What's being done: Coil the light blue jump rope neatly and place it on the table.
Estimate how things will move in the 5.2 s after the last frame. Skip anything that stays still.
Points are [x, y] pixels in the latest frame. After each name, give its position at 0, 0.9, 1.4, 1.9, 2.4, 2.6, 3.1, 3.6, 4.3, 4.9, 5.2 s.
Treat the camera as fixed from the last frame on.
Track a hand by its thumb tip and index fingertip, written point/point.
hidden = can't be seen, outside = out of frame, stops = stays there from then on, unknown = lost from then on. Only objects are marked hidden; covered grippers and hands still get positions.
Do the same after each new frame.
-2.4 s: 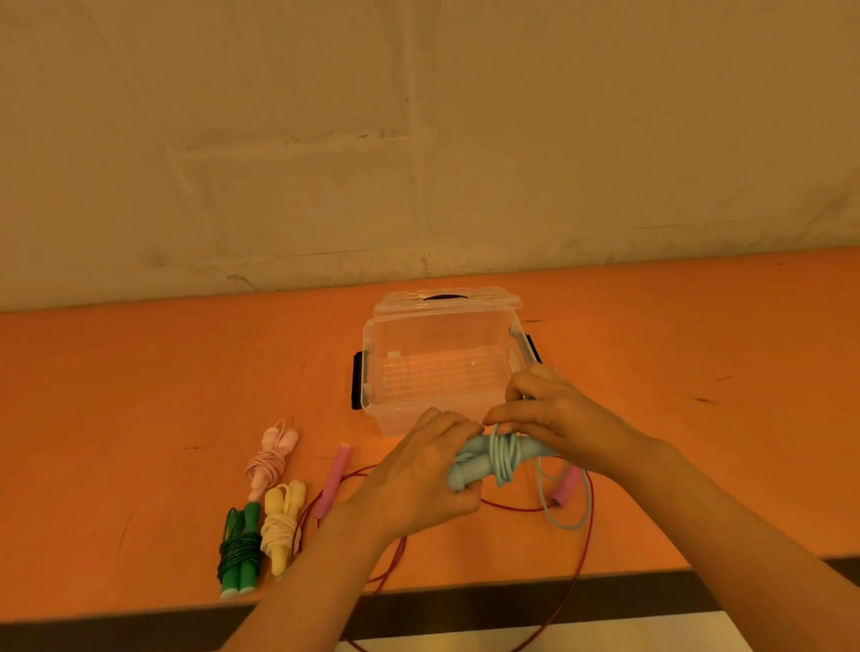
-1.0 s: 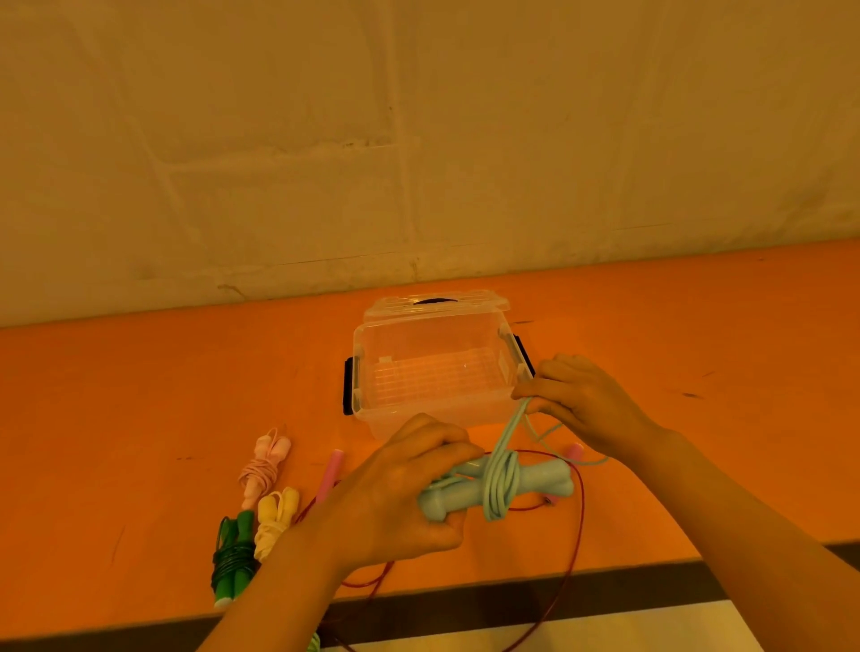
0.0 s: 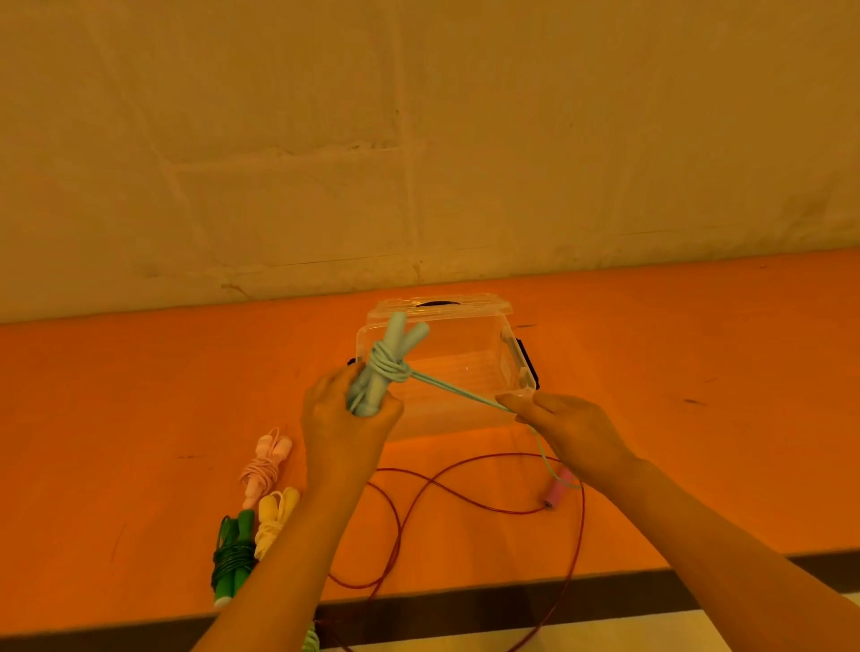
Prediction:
light blue jump rope: [387, 362] [485, 457] [529, 496] [510, 477] [450, 404] [413, 382] [381, 389] [453, 442] [503, 478] [521, 481] [513, 462]
left hand: [395, 397]/[376, 366] [468, 474]/[471, 442] [495, 523]/[515, 475] [483, 492]/[497, 444] [447, 443]/[443, 396] [427, 413]/[404, 378] [398, 408]/[380, 397] [456, 466]/[442, 446] [479, 510]/[488, 457] [485, 518]/[506, 456] [482, 499]/[499, 434]
right hand: [527, 431]/[501, 394] [493, 418]/[503, 409] [506, 418]/[541, 413] [539, 417]/[582, 423] [513, 423]/[523, 435] [499, 418]/[510, 426] [484, 440]/[489, 423] [458, 475]/[455, 461] [486, 436]/[487, 435] [510, 443]/[525, 432] [528, 409]/[541, 411]

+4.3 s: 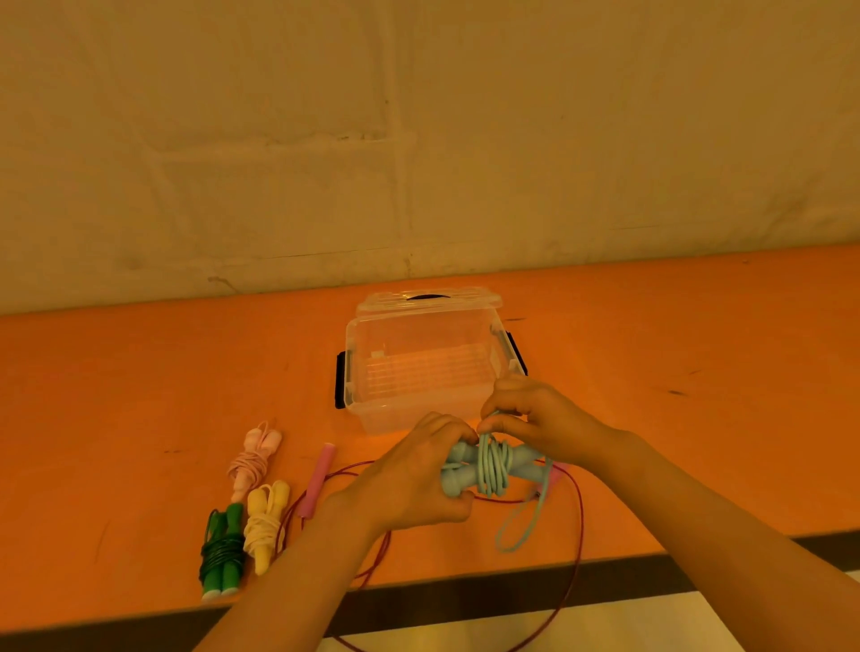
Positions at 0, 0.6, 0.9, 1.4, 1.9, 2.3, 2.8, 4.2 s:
light blue jump rope: [492, 465] [510, 468] [501, 449] [423, 379] [368, 373] [409, 403] [496, 454] [428, 376]
left hand: [468, 496]/[477, 445] [474, 504]/[494, 443] [471, 485]/[488, 420] [424, 432]/[405, 370] [392, 391]/[352, 372] [412, 440]/[394, 402] [475, 487]/[487, 426] [433, 424]/[414, 366]
right hand: [475, 423]/[476, 423] [498, 431]/[513, 420] [517, 397]/[529, 399] [519, 405]/[505, 406] [449, 482]/[433, 468] [455, 454]/[443, 447] [492, 406]/[486, 404] [507, 400]/[503, 378]

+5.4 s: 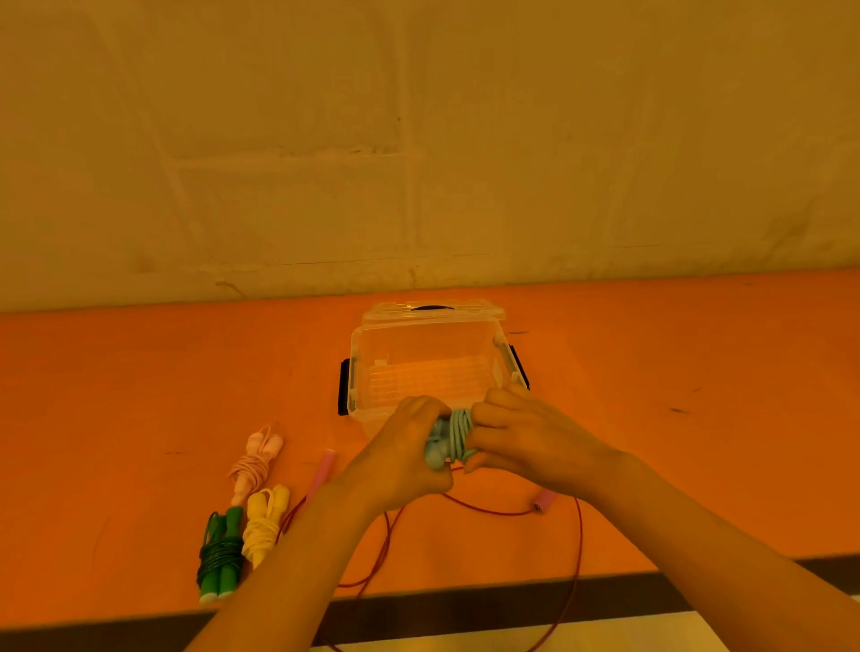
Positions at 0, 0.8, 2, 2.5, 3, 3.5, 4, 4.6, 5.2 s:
light blue jump rope: [457, 436] [480, 440] [473, 423] [475, 422] [471, 414] [465, 421] [464, 417] [471, 420] [467, 424]
left hand: [450, 471]/[455, 421] [481, 471]/[484, 411] [476, 454]/[465, 409] [486, 445]/[471, 410] [476, 452]/[462, 401] [481, 449]/[467, 408] [480, 449]/[468, 406] [481, 451]/[474, 411] [477, 442]/[479, 423]
right hand: [463, 457]/[468, 444] [464, 445]/[481, 429] [462, 453]/[454, 415] [467, 451]/[456, 414] [463, 454]/[452, 443] [480, 427]/[477, 416] [473, 420]/[463, 422] [455, 435]/[448, 437] [456, 420]/[459, 430]

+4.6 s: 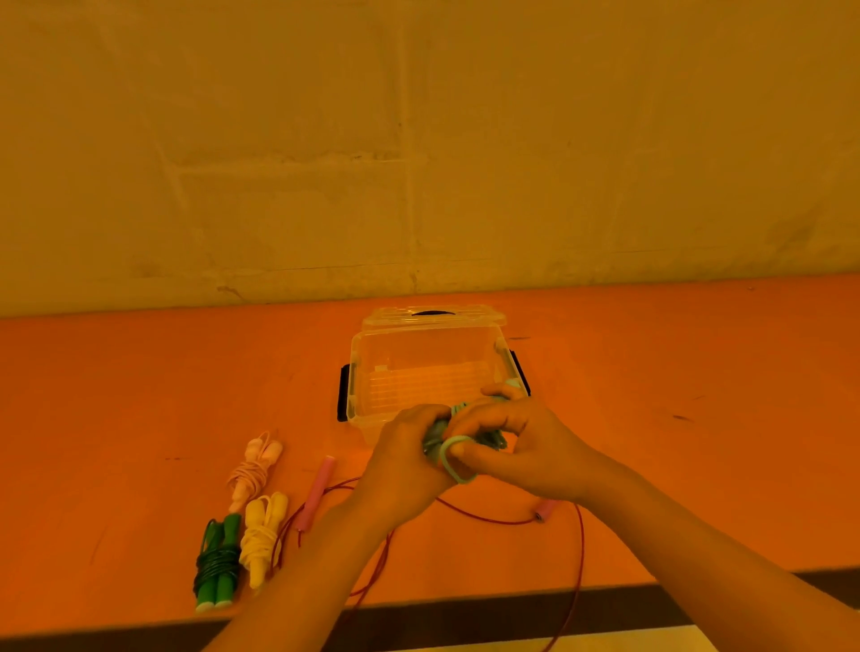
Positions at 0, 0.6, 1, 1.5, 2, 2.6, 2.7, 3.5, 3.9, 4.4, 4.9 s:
light blue jump rope: [468, 430] [463, 434] [466, 431] [484, 433] [493, 431] [492, 426] [492, 427] [489, 428] stops
left hand: [478, 461]/[471, 420] [474, 452]/[475, 433] [492, 454]/[483, 393] [509, 453]/[487, 404] [500, 460]/[488, 416] [481, 424]/[490, 428] [484, 427]/[489, 430] [492, 436]/[489, 436] [491, 410]/[500, 423] [486, 405]/[490, 416] [479, 433]/[484, 427]
right hand: [450, 446]/[443, 448] [451, 430]/[454, 441] [468, 400]/[471, 404] [466, 394]/[477, 404] [472, 406]/[491, 404] [479, 404]/[504, 402] [481, 405]/[504, 405] [492, 406]/[506, 410] [489, 403]/[506, 411] [483, 407]/[493, 410] [478, 410]/[489, 413]

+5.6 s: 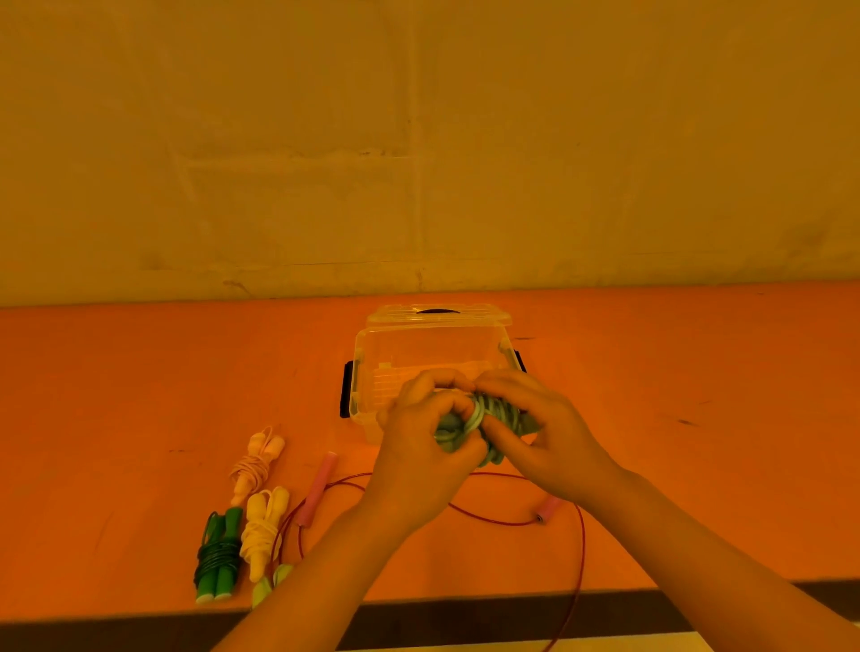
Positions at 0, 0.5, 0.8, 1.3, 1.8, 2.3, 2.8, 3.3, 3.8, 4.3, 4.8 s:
left hand: [487, 432]/[480, 421] [476, 416]/[485, 410] [476, 408]/[477, 401] [471, 412]/[472, 405] [467, 422]/[482, 415] [465, 415]/[465, 411] [460, 406]/[456, 407] [460, 425]/[442, 439] [455, 425]/[458, 422] [444, 401]/[449, 384] [439, 396]/[453, 409]
right hand: [481, 415]/[466, 383] [489, 405]/[474, 382] [484, 413]/[471, 389] [481, 408]/[475, 383] [469, 419]/[463, 390] [469, 454]/[459, 388] [455, 463]/[462, 396] [457, 465]/[457, 411] [458, 464]/[454, 409] [457, 457]/[455, 408] [461, 438]/[450, 399]

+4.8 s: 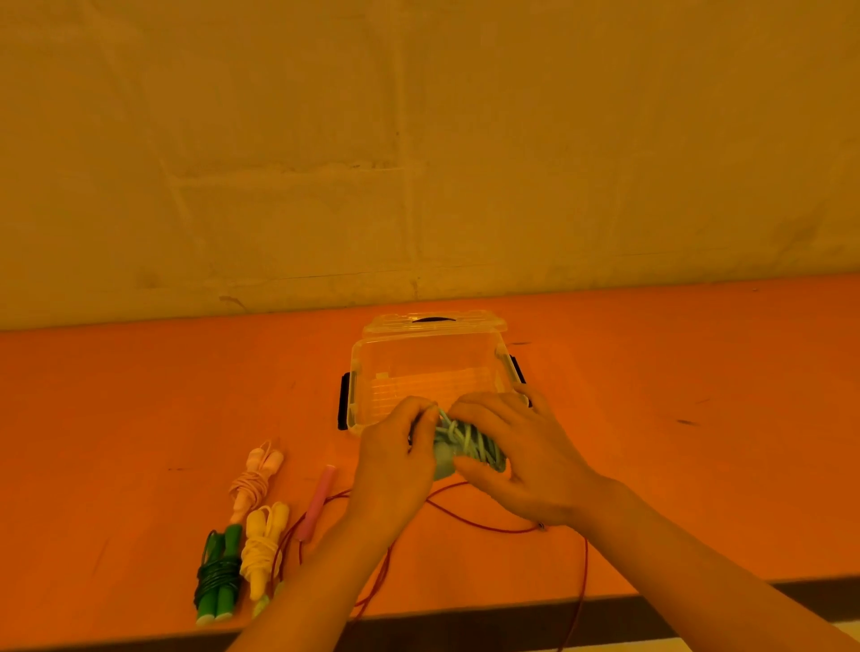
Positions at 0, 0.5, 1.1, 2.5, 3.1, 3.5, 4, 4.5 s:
light blue jump rope: [464, 442] [450, 438] [452, 443] [395, 468] [355, 473] [356, 490] [336, 545] [291, 572]
left hand: [432, 407]/[446, 419] [417, 397]/[435, 391] [438, 411]/[451, 399] [367, 482]/[350, 424] [337, 493]/[327, 448] [326, 532]/[325, 475] [296, 587]/[296, 536] [248, 629]/[233, 590]
right hand: [453, 448]/[442, 409] [458, 423]/[446, 421] [442, 469]/[445, 420] [385, 495]/[394, 448] [345, 499]/[354, 452] [344, 513]/[357, 470] [318, 560]/[348, 526] [272, 593]/[307, 546]

